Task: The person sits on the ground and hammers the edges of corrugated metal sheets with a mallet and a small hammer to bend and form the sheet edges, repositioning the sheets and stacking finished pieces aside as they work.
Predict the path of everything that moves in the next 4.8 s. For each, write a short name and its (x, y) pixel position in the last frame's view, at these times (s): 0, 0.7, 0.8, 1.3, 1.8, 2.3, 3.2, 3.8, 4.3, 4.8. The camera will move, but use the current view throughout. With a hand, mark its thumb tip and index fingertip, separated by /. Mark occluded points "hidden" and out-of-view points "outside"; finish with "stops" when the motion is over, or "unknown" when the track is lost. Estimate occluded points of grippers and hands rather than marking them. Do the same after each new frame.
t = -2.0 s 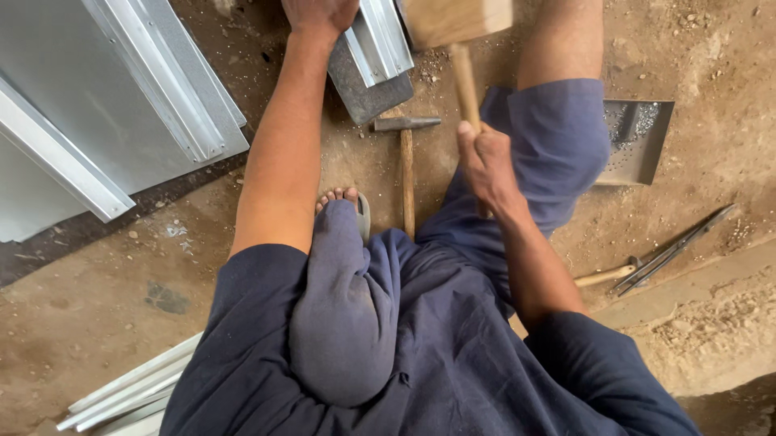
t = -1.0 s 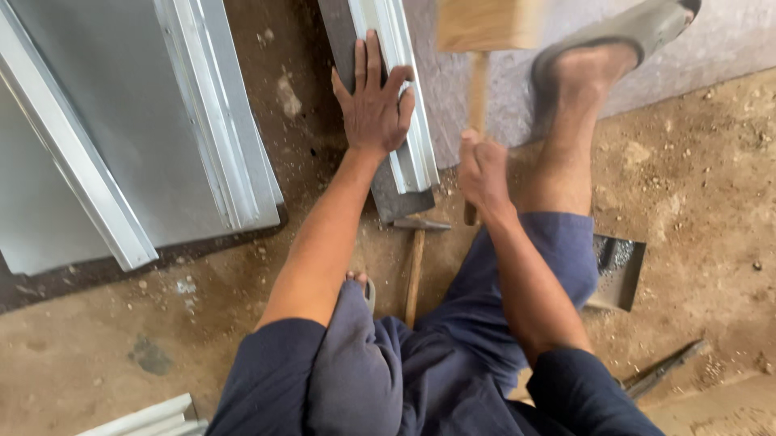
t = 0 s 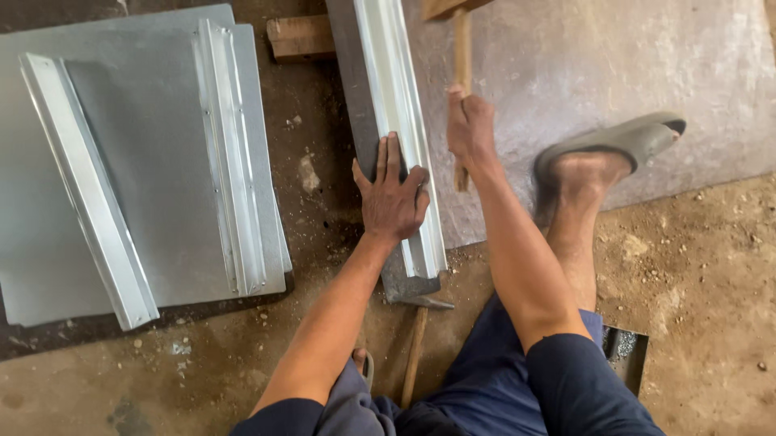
wooden mallet: (462, 42) (450, 30) (436, 26) (488, 96) (475, 221) stops
folded metal strip: (395, 97) (396, 105) (396, 100) (395, 94) (347, 141) (59, 413) outside stops
folded metal strip: hidden hidden hidden hidden hidden outside outside (347, 251) (401, 222) (400, 166)
left hand: (419, 188)/(419, 179) (422, 187)/(419, 181) (422, 185)/(419, 180) (438, 180)/(425, 167) (350, 207)/(308, 170) (72, 401)/(15, 431) outside (349, 239)/(317, 207) (394, 196)/(367, 165) (403, 184)/(408, 172)
right hand: (452, 88)/(452, 122) (440, 47)/(442, 81) (436, 47)/(438, 78) (470, 144)/(479, 162) (481, 306)/(478, 300) (450, 290)/(446, 292) (451, 301)/(451, 307) (463, 289)/(476, 284) (451, 276)/(465, 281) (458, 267)/(458, 279)

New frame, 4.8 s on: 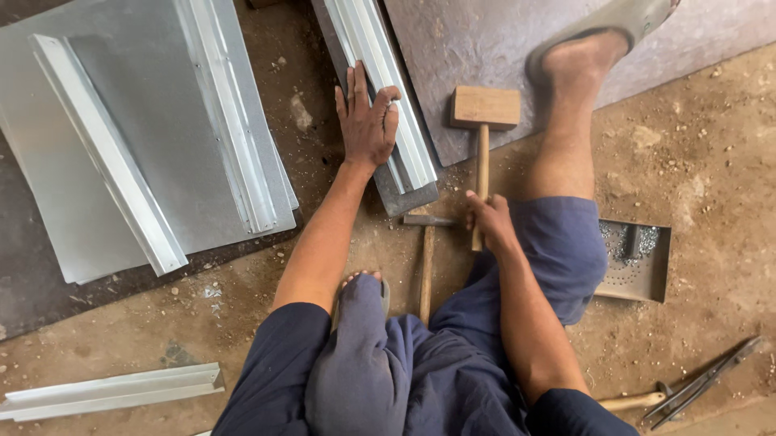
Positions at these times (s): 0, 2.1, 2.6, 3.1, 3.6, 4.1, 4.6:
wooden mallet: (484, 143) (473, 175) (476, 195) (488, 170) (477, 167) (484, 175) (484, 175)
folded metal strip: (380, 79) hidden hidden (401, 75) (392, 28) (366, 127) (395, 123)
right hand: (469, 194)/(471, 207) (479, 224)/(477, 247) (487, 253)/(482, 269) (489, 226)/(479, 247) (471, 214)/(481, 216) (396, 234)/(464, 240) (393, 176)/(421, 139)

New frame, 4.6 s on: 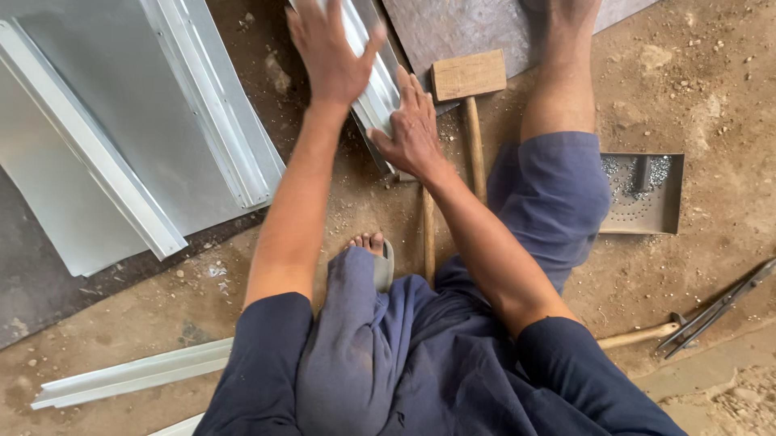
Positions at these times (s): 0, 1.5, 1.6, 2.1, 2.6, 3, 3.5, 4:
wooden mallet: (472, 115) (481, 147) (471, 133) outside outside outside (467, 96) (467, 96)
folded metal strip: (370, 67) (401, 102) (393, 76) (355, 0) outside outside (299, 77) (151, 357)
left hand: (387, 28)/outside (385, 52)/(368, 32) (387, 47)/(364, 14) (389, 48)/(379, 20) (387, 49)/(384, 39) (402, 44)/(389, 32) (330, 140)/(284, 107) (147, 342)/(126, 382)
right hand: (377, 130)/(403, 84) (483, 207)/(483, 226) (480, 192)/(480, 214) (447, 55)/(449, 92) outside/(415, 11) (461, 45)/(463, 68) (492, 165)/(489, 166) (466, 164)/(464, 169)

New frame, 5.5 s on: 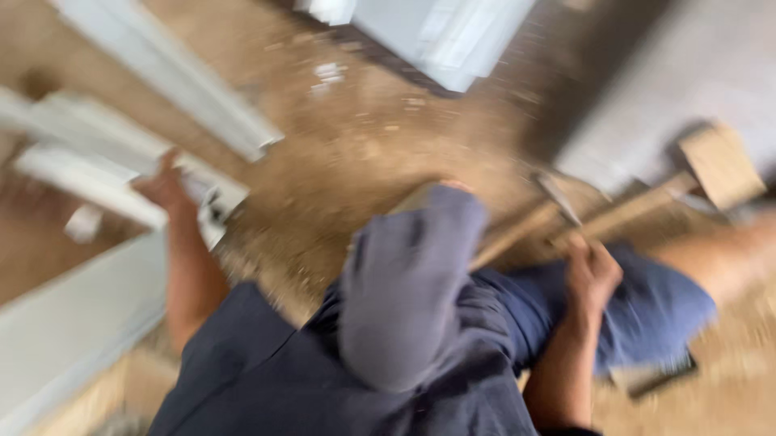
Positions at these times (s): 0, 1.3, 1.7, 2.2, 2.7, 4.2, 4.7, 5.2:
wooden mallet: (667, 191) (639, 197) (653, 187) (651, 188) (639, 193) (636, 205) stops
folded metal strip: (97, 145) (594, 142) (675, 65) (689, 64) (689, 64) (216, 106) (242, 84) (242, 84)
folded metal strip: hidden hidden hidden hidden hidden hidden (117, 179) (157, 96)
left hand: (171, 138)/(143, 150) (622, 104)/(606, 98) (658, 87)/(653, 84) (655, 27)/outside (541, 7)/(560, 5) (209, 96)/(157, 116) (192, 188)/(181, 193) (140, 74)/(155, 82)
right hand: (579, 240)/(574, 245) (596, 216)/(581, 228) (608, 211)/(583, 221) (607, 211)/(585, 222) (598, 215)/(576, 222) (509, 228)/(511, 219) (533, 245)/(535, 238) (540, 218)/(551, 202)

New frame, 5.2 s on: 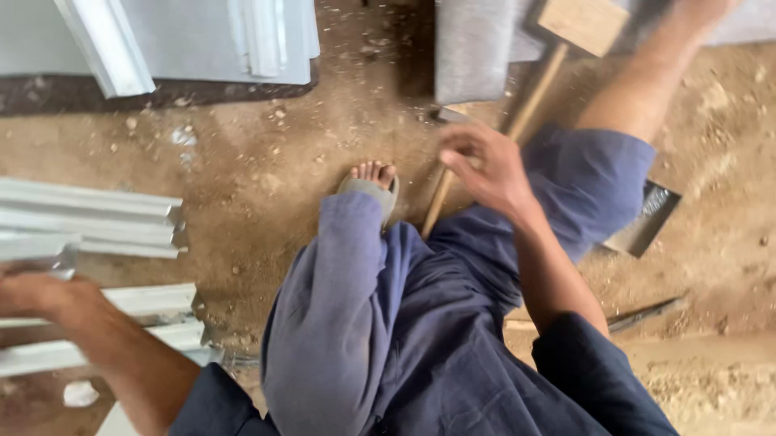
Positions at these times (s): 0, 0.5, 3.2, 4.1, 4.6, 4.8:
wooden mallet: (552, 67) (552, 67) (521, 108) outside outside outside
folded metal strip: (30, 257) (461, 27) (483, 15) outside outside outside
left hand: outside/(19, 245) (440, 25)/(446, 42) outside outside stops
right hand: (445, 156)/(447, 134) (444, 65)/(500, 10) (520, 172)/(504, 193) outside outside outside

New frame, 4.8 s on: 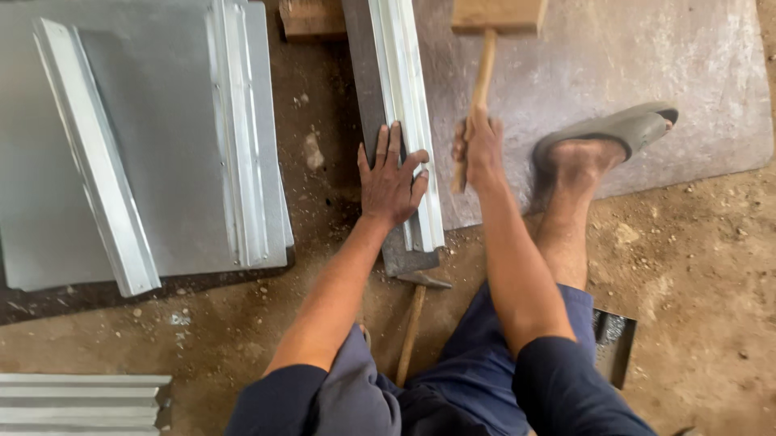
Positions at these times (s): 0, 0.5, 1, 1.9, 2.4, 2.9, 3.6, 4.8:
wooden mallet: (487, 51) (476, 167) stops
folded metal strip: (404, 97) (423, 115) (554, 361) (411, 216) (407, 172) (402, 144) (92, 365) hidden
folded metal strip: hidden hidden hidden hidden hidden hidden outside (71, 357)
left hand: (422, 171)/(422, 157) (415, 170)/(405, 134) (424, 220)/(464, 208) (421, 167)/(401, 135) (419, 169)/(413, 136) (413, 168)/(405, 129) (115, 334)/(68, 351) (128, 348)/(82, 353)
right hand: (477, 108)/(464, 126) (405, 235)/(432, 221) (631, 411)/(675, 418) (411, 270)/(436, 235) (455, 235)/(468, 225) (456, 255)/(468, 246) (478, 260)/(473, 258) (458, 266)/(460, 259)

